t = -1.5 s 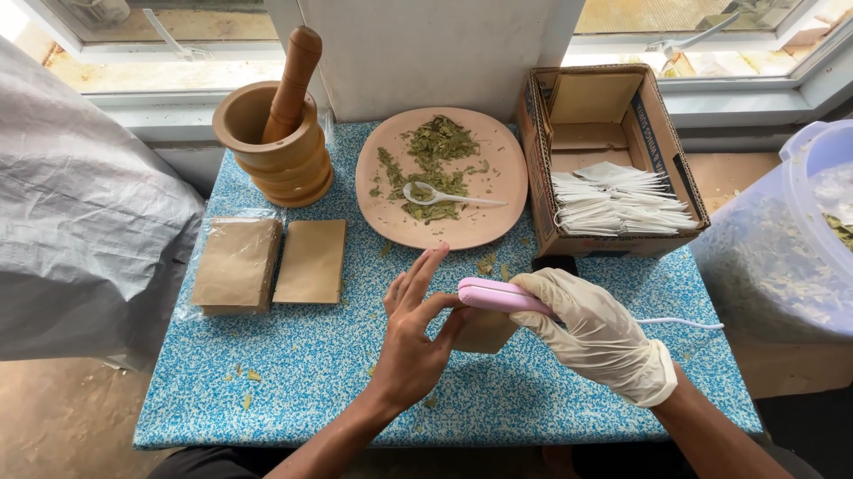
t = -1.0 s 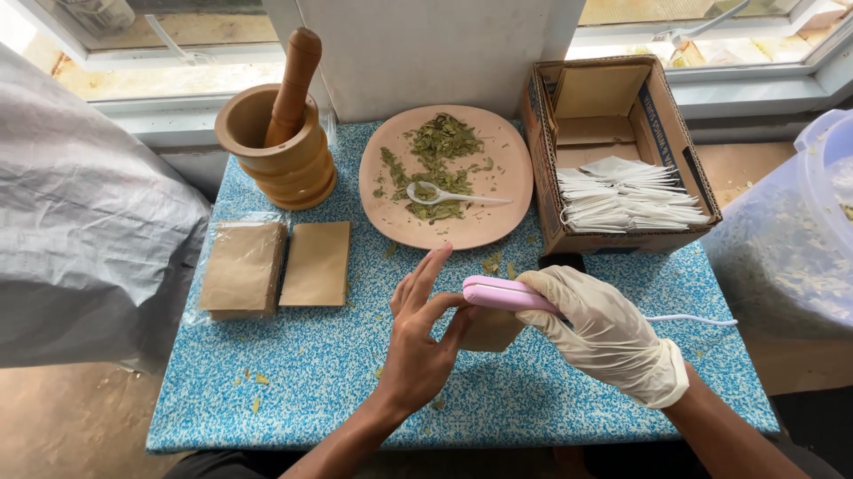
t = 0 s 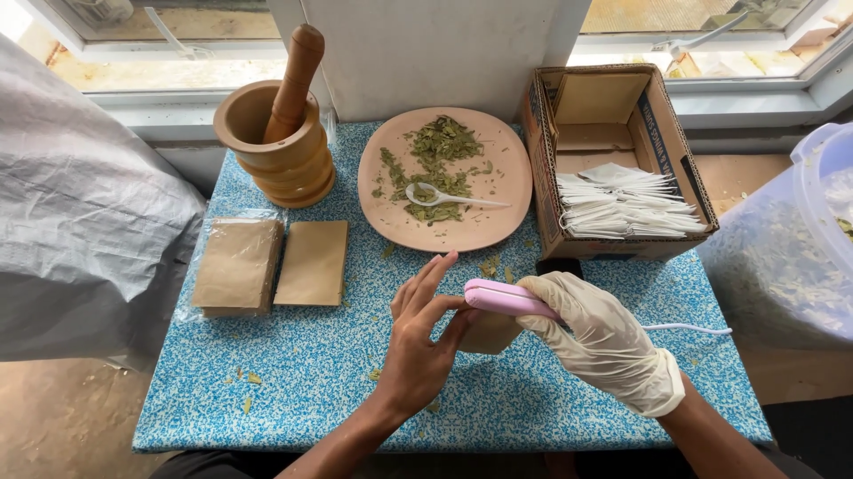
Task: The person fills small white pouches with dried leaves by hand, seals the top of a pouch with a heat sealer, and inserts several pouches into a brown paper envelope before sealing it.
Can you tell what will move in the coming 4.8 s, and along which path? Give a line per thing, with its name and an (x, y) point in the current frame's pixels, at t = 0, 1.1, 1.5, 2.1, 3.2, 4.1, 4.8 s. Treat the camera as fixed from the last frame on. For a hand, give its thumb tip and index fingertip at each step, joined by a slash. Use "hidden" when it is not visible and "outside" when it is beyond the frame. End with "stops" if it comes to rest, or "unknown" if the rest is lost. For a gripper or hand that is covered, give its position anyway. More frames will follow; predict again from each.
pink heat sealer: (524, 302) (524, 308) (515, 316) (508, 322) (516, 315) (523, 301) (514, 309)
brown paper envelope: (489, 331) (485, 338) (477, 350) (475, 353) (478, 344) (480, 332) (475, 340)
left hand: (473, 317)/(472, 307) (483, 329)/(479, 316) (492, 339)/(490, 305) (497, 342)/(502, 312) (492, 341)/(490, 323) (488, 324)/(488, 320) (485, 323)/(482, 314)
right hand: (525, 317)/(520, 283) (519, 325)/(516, 286) (506, 331)/(503, 299) (503, 336)/(500, 302) (510, 328)/(504, 297) (516, 313)/(516, 283) (508, 321)/(505, 290)

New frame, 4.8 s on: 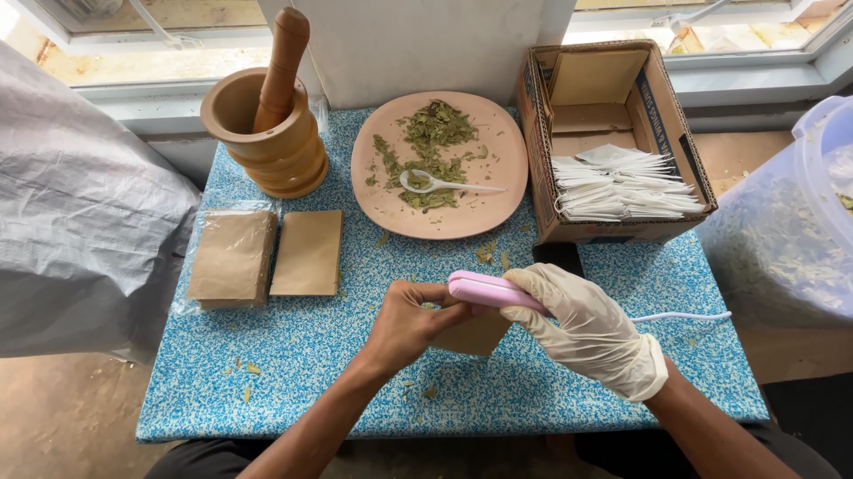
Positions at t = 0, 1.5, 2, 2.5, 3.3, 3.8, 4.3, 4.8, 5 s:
pink heat sealer: (508, 294) (512, 291) (547, 262) (621, 280) (628, 282) (666, 299) stops
brown paper envelope: (472, 326) (474, 328) (472, 314) (457, 306) (455, 302) (470, 296) (540, 204) (626, 67) (607, 63)
left hand: (481, 309)/(478, 300) (485, 307)/(486, 302) (484, 302)/(482, 299) (460, 287)/(462, 281) (457, 283)/(459, 277) (485, 273)/(477, 276) (554, 179)/(539, 183) (584, 49)/outside (576, 65)/(593, 32)
right hand: (504, 307)/(501, 276) (510, 304)/(505, 274) (538, 273)/(531, 237) (612, 297)/(644, 307) (583, 278)/(594, 263) (475, 268)/(480, 260) (532, 179)/(546, 176) (627, 56)/(631, 55) (609, 65)/(607, 76)

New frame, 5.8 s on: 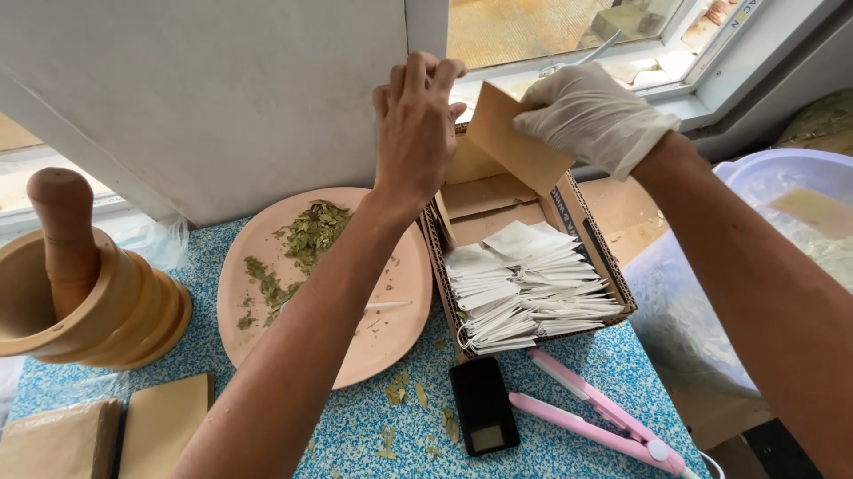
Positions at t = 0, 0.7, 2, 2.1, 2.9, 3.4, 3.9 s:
brown paper envelope: (517, 138) (515, 176) (484, 166) stops
left hand: (457, 109)/(461, 81) (508, 216)/(503, 180) (473, 156)/(468, 157) (473, 155)/(468, 155) (457, 151)/(454, 141) (455, 153)/(453, 143) (455, 155)/(455, 149)
right hand: (522, 122)/(521, 132) (496, 141)/(501, 149) (488, 138)/(488, 136) (492, 139)/(491, 136) (506, 145)/(505, 133) (495, 147)/(493, 132) (495, 157)/(498, 140)

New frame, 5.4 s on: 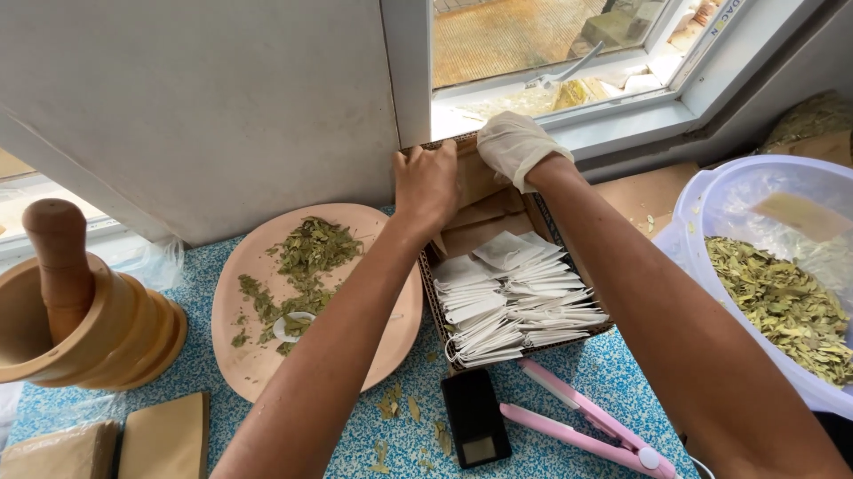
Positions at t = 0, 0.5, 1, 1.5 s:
left hand: (447, 178)/(453, 164) (432, 166)/(447, 152) stops
right hand: (470, 159)/(476, 141) (493, 173)/(498, 154) (493, 187)/(498, 166) (491, 182)/(500, 171)

